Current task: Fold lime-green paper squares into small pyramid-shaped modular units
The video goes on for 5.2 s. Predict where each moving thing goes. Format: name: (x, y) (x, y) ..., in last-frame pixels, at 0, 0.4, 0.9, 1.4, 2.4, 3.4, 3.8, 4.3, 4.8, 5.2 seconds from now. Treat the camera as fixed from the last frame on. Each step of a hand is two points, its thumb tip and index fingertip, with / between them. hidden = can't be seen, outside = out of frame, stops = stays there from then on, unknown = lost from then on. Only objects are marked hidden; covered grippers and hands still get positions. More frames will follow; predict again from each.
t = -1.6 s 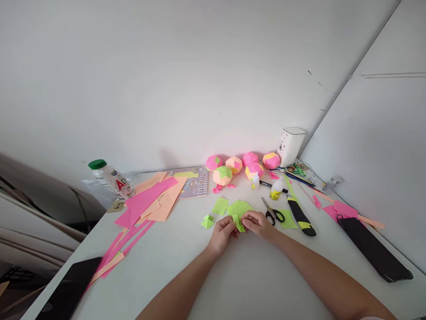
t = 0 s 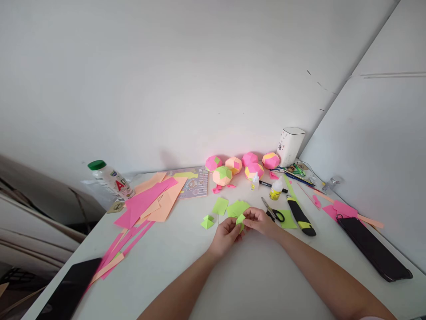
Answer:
left hand: (244, 223)/(242, 227) (243, 223)/(240, 229) (234, 215)/(232, 222) (237, 217)/(237, 223) (240, 222)/(242, 222) (243, 227)/(241, 222) (242, 226)/(240, 231) (244, 226)/(238, 232) (243, 225)/(236, 232) (238, 220)/(231, 227)
right hand: (243, 221)/(243, 218) (243, 221)/(245, 224) (246, 221)/(244, 222) (244, 226)/(239, 230) (240, 225)/(243, 225) (241, 223)/(244, 224) (242, 222)/(245, 223) (242, 225)/(243, 225) (244, 229)/(244, 229) (245, 220)/(247, 222)

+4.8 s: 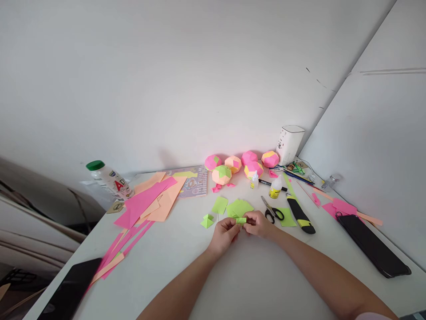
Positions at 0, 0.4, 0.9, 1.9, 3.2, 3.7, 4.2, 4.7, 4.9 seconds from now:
left hand: (243, 224)/(236, 230) (237, 219)/(231, 226) (237, 216)/(237, 225) (238, 217)/(237, 226) (238, 216)/(236, 225) (237, 216)/(235, 226) (236, 215)/(235, 221) (236, 215)/(236, 218) (237, 216)/(238, 217)

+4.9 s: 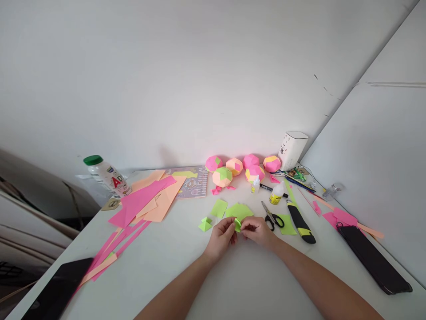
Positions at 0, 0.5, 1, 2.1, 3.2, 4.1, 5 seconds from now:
left hand: (237, 222)/(238, 222) (241, 228)/(241, 222) (240, 229)/(238, 216) (238, 225)/(236, 232) (240, 225)/(233, 227) (239, 224)/(238, 217) (240, 229)/(239, 219)
right hand: (240, 231)/(242, 232) (241, 226)/(243, 226) (242, 231)/(241, 231) (244, 227)/(245, 229) (242, 227)/(246, 231) (242, 229)/(240, 230) (243, 224)/(245, 221)

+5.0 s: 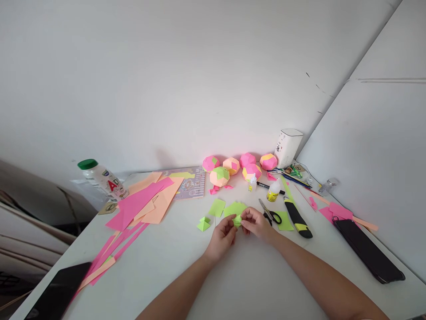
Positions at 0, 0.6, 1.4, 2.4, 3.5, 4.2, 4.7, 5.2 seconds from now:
lime-green folded paper unit: (238, 220) (239, 224) (237, 224) (236, 223) (234, 222) (220, 233) (198, 233) (198, 233)
left hand: (238, 227)/(237, 217) (239, 230)/(238, 218) (233, 226)/(236, 220) (237, 222)/(234, 226) (227, 217)/(228, 223) (255, 271)/(260, 269) (255, 269)/(263, 271) unknown
right hand: (241, 222)/(243, 219) (242, 231)/(240, 229) (241, 227)/(238, 219) (240, 223)/(240, 225) (239, 222)/(240, 225) (227, 232)/(225, 235) (210, 229)/(207, 230) (229, 231)/(224, 234)

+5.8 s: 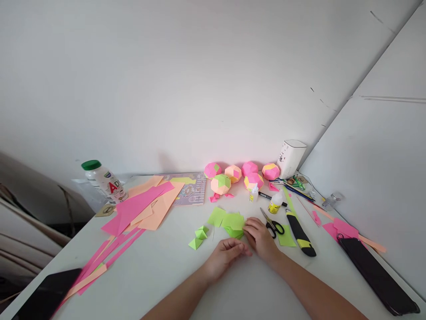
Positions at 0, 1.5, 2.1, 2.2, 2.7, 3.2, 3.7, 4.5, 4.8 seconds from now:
left hand: (243, 244)/(248, 251) (239, 237)/(239, 236) (239, 238)/(238, 236) (239, 238)/(238, 236) (239, 238)/(239, 236) (240, 238)/(239, 238) (240, 238)/(239, 240) (241, 240)/(240, 241) (242, 240)/(239, 243)
right hand: (247, 230)/(241, 230) (242, 235)/(241, 235) (241, 236)/(240, 240) (241, 236)/(241, 240) (242, 236)/(241, 241) stops

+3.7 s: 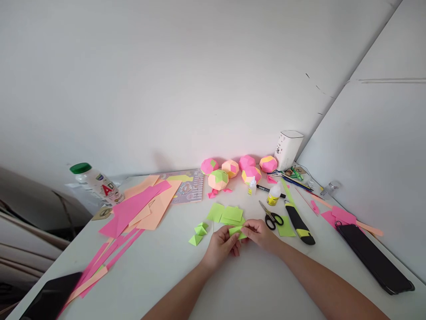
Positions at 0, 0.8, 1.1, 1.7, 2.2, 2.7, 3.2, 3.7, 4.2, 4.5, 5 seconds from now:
left hand: (240, 231)/(239, 233) (241, 233)/(240, 234) (241, 234)/(239, 237) (242, 234)/(237, 242) (243, 237)/(240, 245) (242, 235)/(236, 243) (236, 228)/(232, 237) (236, 229)/(232, 235) (228, 222)/(231, 225) (231, 225)/(233, 227) (235, 225)/(235, 230)
right hand: (241, 230)/(241, 236) (241, 231)/(242, 238) (241, 231)/(241, 236) (241, 231)/(243, 238) (242, 232)/(243, 237) (242, 239)/(240, 239) (245, 226)/(245, 226) (245, 226)/(247, 231) (240, 231)/(242, 238) (240, 231)/(241, 238) (242, 231)/(240, 218)

